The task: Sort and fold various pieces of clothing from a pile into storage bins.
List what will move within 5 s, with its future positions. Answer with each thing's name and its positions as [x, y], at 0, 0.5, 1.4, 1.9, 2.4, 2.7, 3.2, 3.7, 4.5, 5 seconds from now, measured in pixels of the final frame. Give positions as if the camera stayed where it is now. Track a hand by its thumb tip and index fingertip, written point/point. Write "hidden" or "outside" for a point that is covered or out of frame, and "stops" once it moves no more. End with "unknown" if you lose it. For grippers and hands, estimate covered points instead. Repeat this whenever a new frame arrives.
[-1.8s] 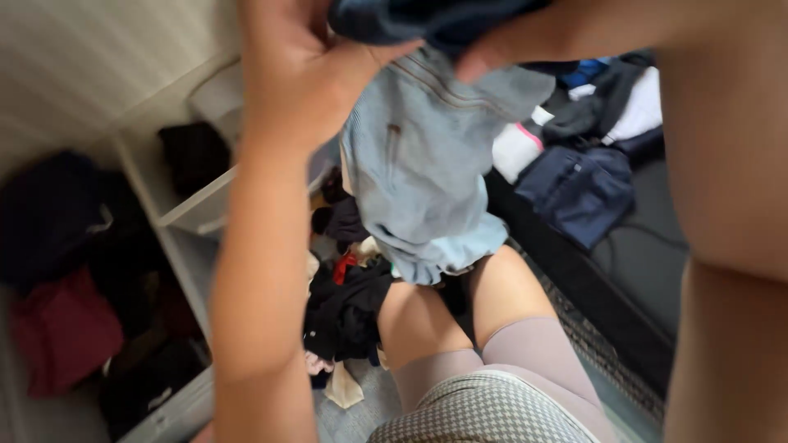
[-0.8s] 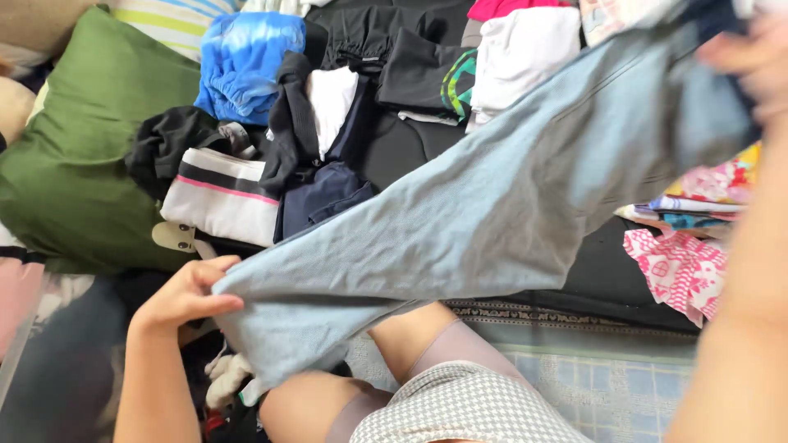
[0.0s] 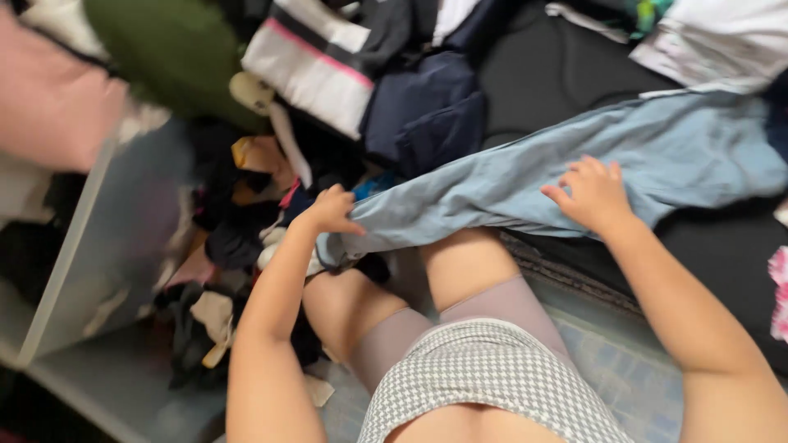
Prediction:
light blue pants with navy waistband: [554, 178] [578, 162] [567, 155] [601, 155] [596, 179] [566, 181] [201, 261] outside [124, 250] outside
left hand: [362, 238]/[348, 218] [373, 283]/[374, 252] [386, 150]/[381, 102] [497, 161]/[480, 139] [477, 202]/[483, 195] [461, 195]/[469, 192] [234, 289]/[246, 267] outside [142, 223]/[112, 227] [130, 244]/[120, 242]
right hand: [535, 209]/[539, 176] [432, 219]/[427, 206] [610, 223]/[611, 128] [743, 122]/[769, 106] [724, 151]/[748, 150] [675, 158]/[674, 124] [267, 338]/[202, 304] [76, 248]/[66, 243] [166, 239]/[161, 229] [165, 239]/[159, 230]

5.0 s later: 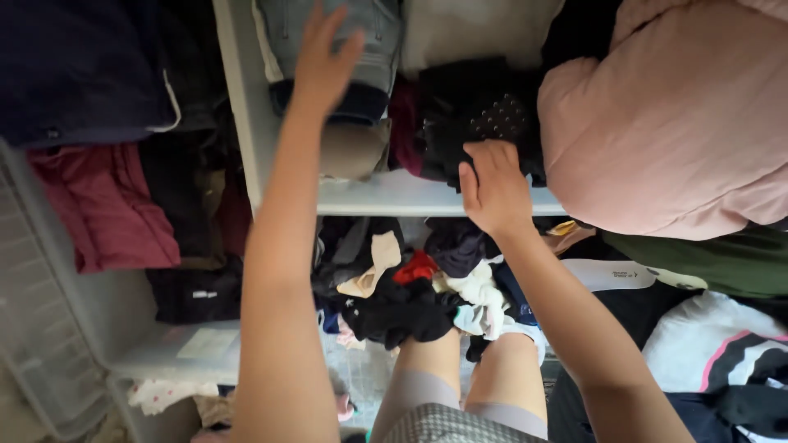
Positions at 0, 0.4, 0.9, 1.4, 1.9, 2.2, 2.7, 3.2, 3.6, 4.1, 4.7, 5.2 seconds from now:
dark purple shorts with white trim: [456, 246] [456, 246] [488, 263] outside outside outside outside outside outside outside outside outside
left hand: [364, 48]/[348, 18] [383, 233]/[357, 211] [437, 291]/[428, 256] [598, 408]/[585, 398] outside outside [663, 416]/[675, 401] outside outside outside outside outside
right hand: [463, 163]/[466, 143] [461, 176]/[462, 149] [512, 286]/[502, 274] outside outside outside outside outside outside outside outside outside

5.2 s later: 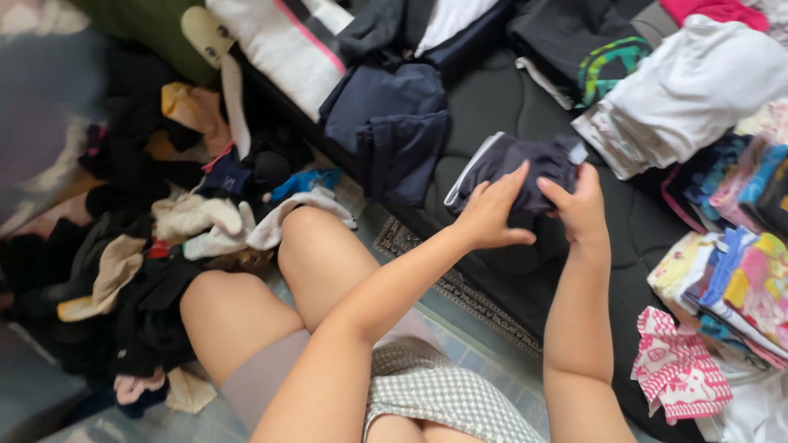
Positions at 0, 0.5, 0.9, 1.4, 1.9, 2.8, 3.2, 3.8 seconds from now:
dark purple shorts with white trim: [517, 175] [319, 248] [120, 401] outside outside outside stops
bunch of white socks: [203, 224] [203, 224] [203, 224] [203, 224] [203, 224] [203, 224] [203, 224] [192, 163]
bunch of dark socks and clothes: [135, 314] [135, 314] [135, 314] [135, 314] [135, 314] [135, 314] [135, 314] [92, 292]
left hand: [524, 236]/[521, 171] [254, 240]/[300, 223] outside outside outside [180, 328]/[150, 315] [215, 289]/[187, 275] [114, 295]/[90, 290]
right hand: [542, 182]/[559, 163] [342, 267]/[304, 203] [128, 418]/[30, 426] outside outside [139, 157]/[130, 148] [227, 259]/[199, 252] [190, 138]/[161, 114]

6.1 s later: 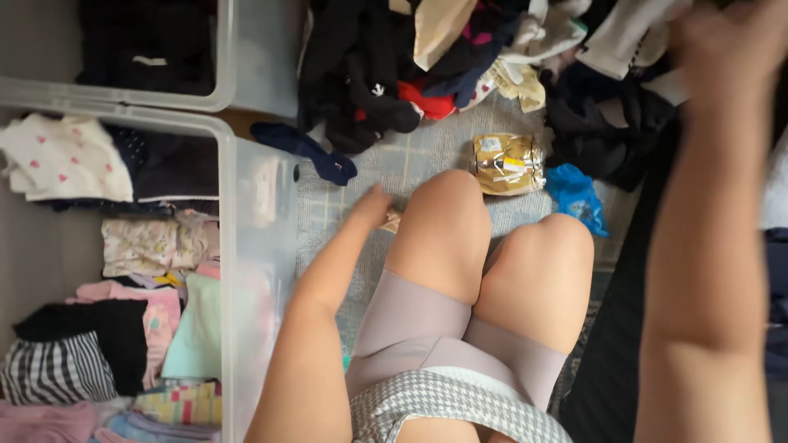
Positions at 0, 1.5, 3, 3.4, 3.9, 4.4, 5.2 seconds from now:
pale yellow shorts: [517, 84] [516, 38] [759, 430] outside outside [680, 375] [602, 302]
left hand: [384, 212]/[386, 197] [476, 56]/outside outside outside outside [685, 382]/[739, 347] [520, 284]/[536, 256]

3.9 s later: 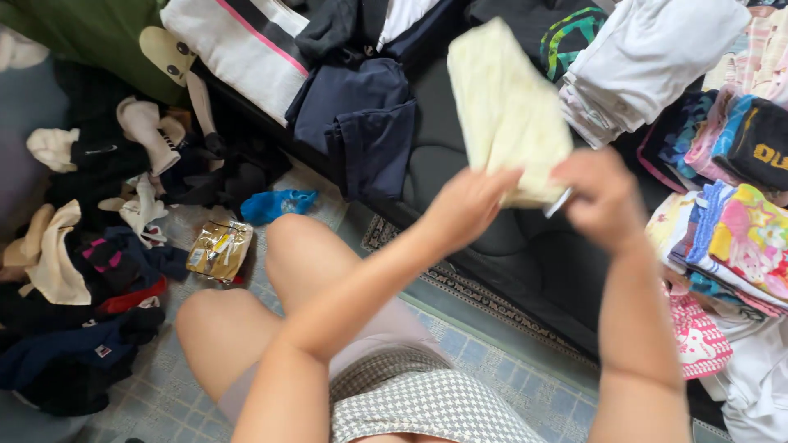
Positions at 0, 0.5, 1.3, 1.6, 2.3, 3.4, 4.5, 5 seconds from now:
pale yellow shorts: [507, 113] [471, 172] [280, 214] outside outside outside outside outside
left hand: [499, 201]/[519, 173] [462, 176]/[438, 134] [298, 282]/[292, 255] outside outside outside outside outside
right hand: [564, 190]/[557, 176] [488, 160]/[487, 134] [272, 232]/[237, 209] outside outside outside outside [144, 300]/[112, 285]

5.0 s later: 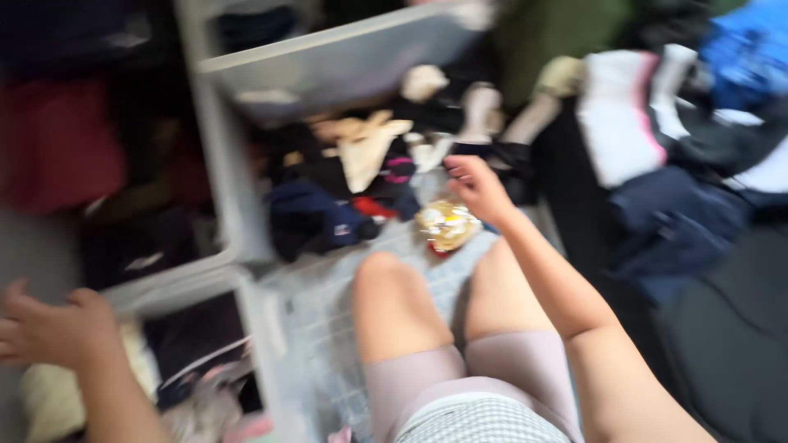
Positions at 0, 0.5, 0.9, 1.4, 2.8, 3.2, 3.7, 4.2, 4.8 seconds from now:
folded navy garment: [677, 228] [677, 228] [705, 192] [721, 195] [698, 195] stops
black padded bra: hidden [559, 138] [559, 138] [559, 138] [561, 213] [561, 209] [469, 199] [461, 250] [472, 235]
left hand: [89, 303]/[50, 291] [583, 236]/[576, 214] [678, 204]/[681, 175] [520, 208]/[524, 190] [532, 194]/[506, 159] [476, 201]/[480, 165] [430, 179]/[437, 173] [437, 235]/[435, 217] [438, 223]/[453, 216]
right hand: [450, 188]/[448, 165] [672, 244]/[695, 216] [719, 215]/[736, 208] [649, 184]/[671, 163] [586, 209]/[559, 197] [606, 195]/[592, 182] [507, 218]/[502, 192] [476, 260]/[483, 245] [495, 217]/[503, 218]

